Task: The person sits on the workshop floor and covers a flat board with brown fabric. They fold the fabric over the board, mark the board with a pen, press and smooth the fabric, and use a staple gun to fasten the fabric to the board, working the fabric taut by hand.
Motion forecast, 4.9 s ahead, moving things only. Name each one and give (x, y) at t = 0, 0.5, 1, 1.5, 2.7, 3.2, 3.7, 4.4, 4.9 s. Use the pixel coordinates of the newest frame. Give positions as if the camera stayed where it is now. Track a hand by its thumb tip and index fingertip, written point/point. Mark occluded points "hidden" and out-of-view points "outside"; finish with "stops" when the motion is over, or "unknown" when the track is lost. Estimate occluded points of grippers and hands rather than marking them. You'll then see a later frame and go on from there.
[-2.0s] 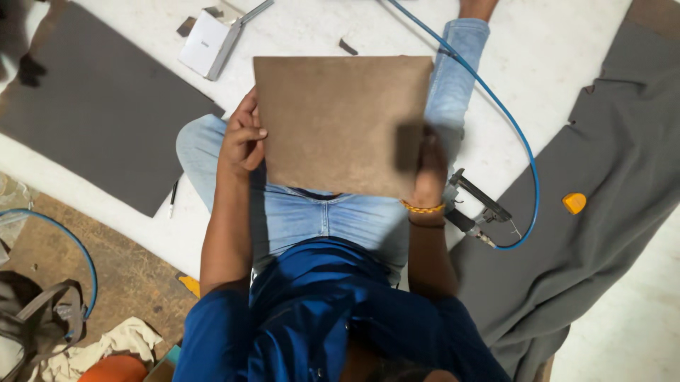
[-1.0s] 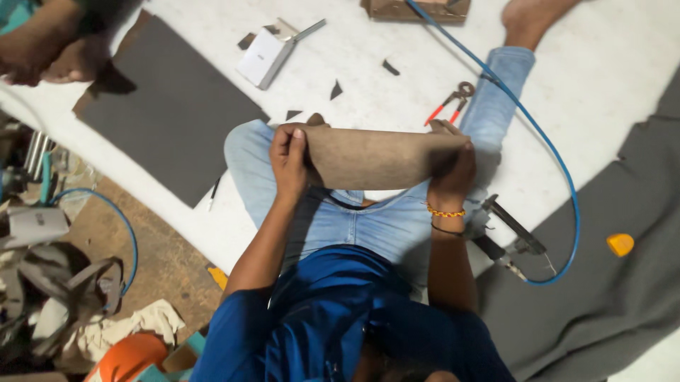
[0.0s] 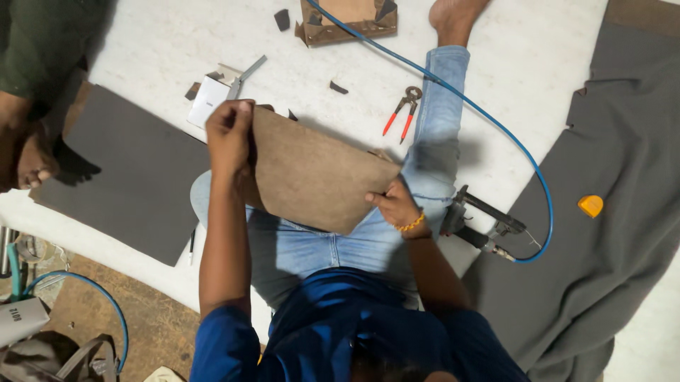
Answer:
brown fabric-covered board: (317, 172) (385, 95) outside stops
grey-backed fabric piece: (125, 172) (125, 172) (125, 172) (149, 196) (96, 172) (182, 122) (294, 60) (329, 117) (324, 116)
left hand: (247, 106)/(253, 106) (280, 173)/(275, 166) (285, 180)/(286, 175) (216, 223)/(206, 216) (116, 194)/(98, 195) (180, 164)/(169, 142) (181, 74)/(187, 61) (290, 172)/(290, 176) (315, 180)/(314, 173)
right hand: (366, 195)/(364, 165) (439, 106)/(427, 112) (339, 166)/(338, 161) (335, 182)/(338, 174) (272, 186)/(255, 168) (323, 124)/(342, 45) (416, 26)/(411, 23) (370, 183)/(363, 181) (358, 188)/(356, 180)

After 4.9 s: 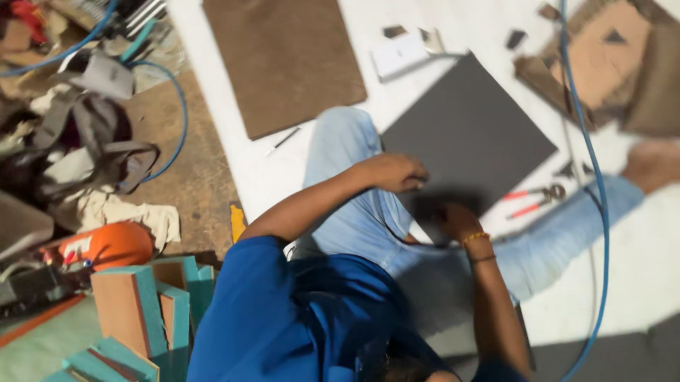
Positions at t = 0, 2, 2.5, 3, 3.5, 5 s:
plywood board with teal foam: hidden outside (448, 108) (473, 160) (451, 135) (460, 159)
left hand: (414, 182)/(416, 175) outside (354, 136)/(370, 104) (411, 138)/(434, 122) (372, 113)/(398, 89) (430, 140)/(428, 116)
right hand: (430, 215)/(432, 207) (291, 112)/(292, 86) (507, 172)/(497, 148) (419, 222)/(435, 197) (413, 200)/(446, 189) (442, 208)/(462, 204)

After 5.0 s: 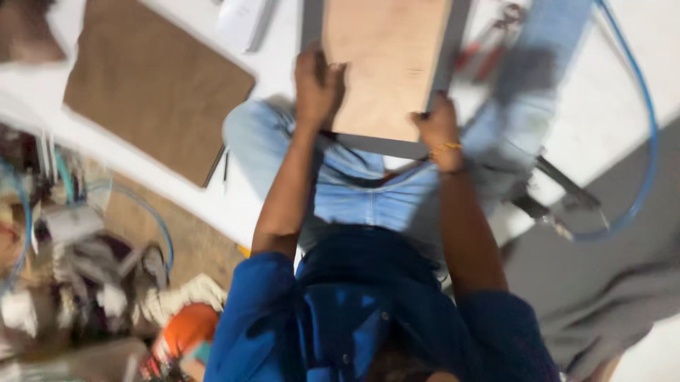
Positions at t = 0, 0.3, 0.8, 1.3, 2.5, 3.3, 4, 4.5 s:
black pen with white cap: hidden hidden (213, 151) (427, 113) (415, 64) (413, 68) (372, 107) (364, 111)
left hand: (342, 61)/(321, 39) (212, 134)/(211, 134) (217, 162)/(220, 155) (342, 125)/(344, 104) (336, 106)/(341, 98) (333, 110)/(346, 80) (343, 117)/(350, 86) (343, 117)/(337, 108)
right hand: (413, 110)/(429, 90) (435, 95)/(437, 89) (351, 158)/(349, 144) (450, 107)/(444, 106) (412, 63)/(410, 62) (412, 74)/(415, 69) (371, 109)/(373, 104) (359, 115)/(358, 107)

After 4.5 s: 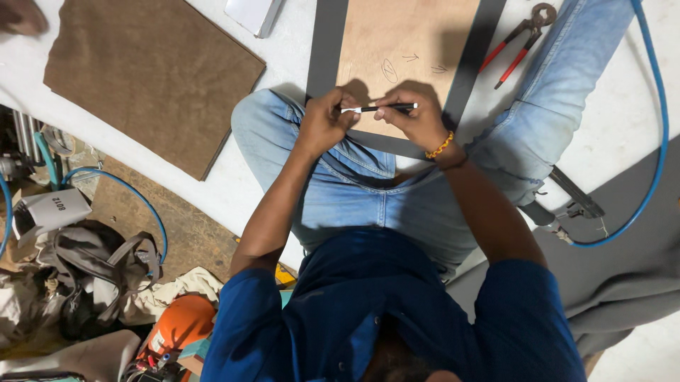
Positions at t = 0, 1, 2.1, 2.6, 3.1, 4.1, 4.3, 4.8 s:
grey-backed fabric piece: (327, 48) (327, 48) (327, 48) (327, 48) (327, 48) (351, 111) (348, 111) (344, 108)
plywood board with teal foam: (402, 59) (402, 59) (397, 74) (396, 67) (402, 48) (395, 49) stops
black pen with white cap: (382, 108) (233, 173) stops
left hand: (357, 113)/(352, 102) (222, 165)/(205, 157) (366, 29)/(358, 21) (363, 25)/(349, 11) (366, 3)/outside (364, 99)/(366, 107) (367, 98)/(375, 108) (374, 99)/(374, 119)
right hand: (377, 112)/(376, 103) (458, 72)/(476, 67) (434, 76)/(449, 66) (428, 68)/(445, 55) (434, 49)/(461, 33) (355, 87)/(366, 62) (343, 78)/(337, 40) (352, 73)/(342, 47)

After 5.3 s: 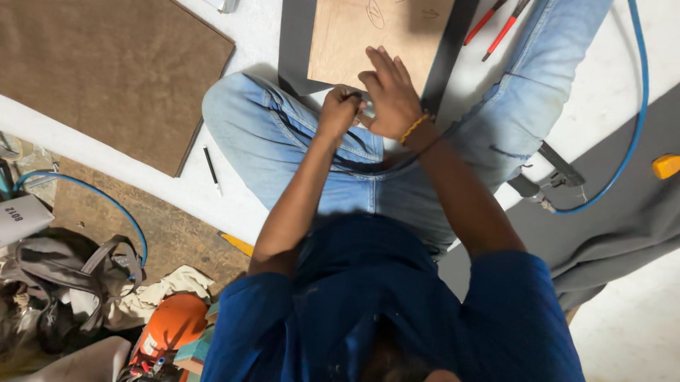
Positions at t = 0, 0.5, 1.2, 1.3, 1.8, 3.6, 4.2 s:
grey-backed fabric piece: (297, 58) (298, 28) outside outside outside outside (347, 106)
plywood board with teal foam: (380, 28) (380, 28) (384, 36) (383, 36) (398, 21) (400, 54) (392, 72)
left hand: (362, 89)/(365, 90) (341, 66)/(342, 46) (331, 56)/(314, 53) (330, 65)/(314, 64) (342, 33)/(327, 24) (352, 1)/(336, 6) (351, 95)/(343, 104)
right hand: (364, 114)/(364, 82) (371, 82)/(382, 66) (397, 73)/(424, 57) (398, 79)/(422, 63) (413, 82)/(430, 67) (387, 36)/(386, 7) (385, 39)/(385, 1)

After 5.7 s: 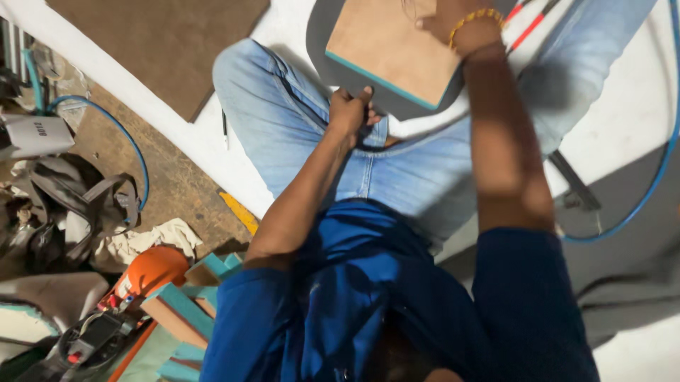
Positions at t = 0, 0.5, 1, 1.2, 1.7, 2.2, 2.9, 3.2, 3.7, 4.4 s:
grey-backed fabric piece: (367, 89) (373, 100) (378, 92) (379, 85) (383, 95) (381, 93) (371, 84) (364, 85) (325, 50) (327, 46)
plywood board with teal foam: hidden (404, 33) (407, 15) (394, 19) stops
left hand: (369, 85)/(369, 90) (386, 92)/(384, 92) (380, 82)/(378, 78) (382, 84)/(380, 79) (405, 97)/(398, 96) (409, 101)/(400, 100) (376, 71)/(382, 90) (377, 72)/(380, 91) (388, 54)/(388, 66) (377, 64)/(382, 49)

